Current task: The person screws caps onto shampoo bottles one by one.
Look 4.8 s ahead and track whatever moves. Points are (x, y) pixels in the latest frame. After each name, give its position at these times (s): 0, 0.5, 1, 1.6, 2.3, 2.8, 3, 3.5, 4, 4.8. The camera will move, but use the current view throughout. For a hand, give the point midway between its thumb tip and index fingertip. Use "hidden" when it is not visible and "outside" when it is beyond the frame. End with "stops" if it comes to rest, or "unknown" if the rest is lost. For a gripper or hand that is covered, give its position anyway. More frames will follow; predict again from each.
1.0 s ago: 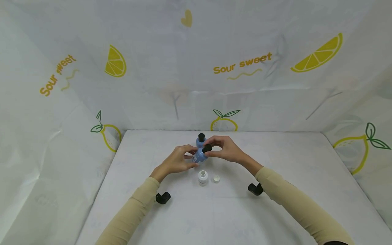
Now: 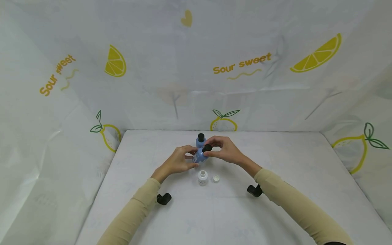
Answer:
black bottle cap: (207, 148) (207, 150) (203, 152) (200, 151) stops
small white bottle: (203, 178) (203, 178) (203, 178) (203, 178) (203, 178) (203, 177) (202, 176) (200, 173) stops
white bottle cap: (216, 179) (216, 179) (216, 179) (216, 179) (216, 179) (216, 179) (216, 179) (216, 177) (216, 169) (211, 167)
left hand: (203, 159) (204, 160) (204, 160) (201, 161) (205, 180) (208, 181) (207, 180) (204, 177) stops
right hand: (209, 151) (212, 150) (218, 149) (220, 151) (222, 158) (225, 169) (223, 175) (220, 180) (220, 173) (215, 171)

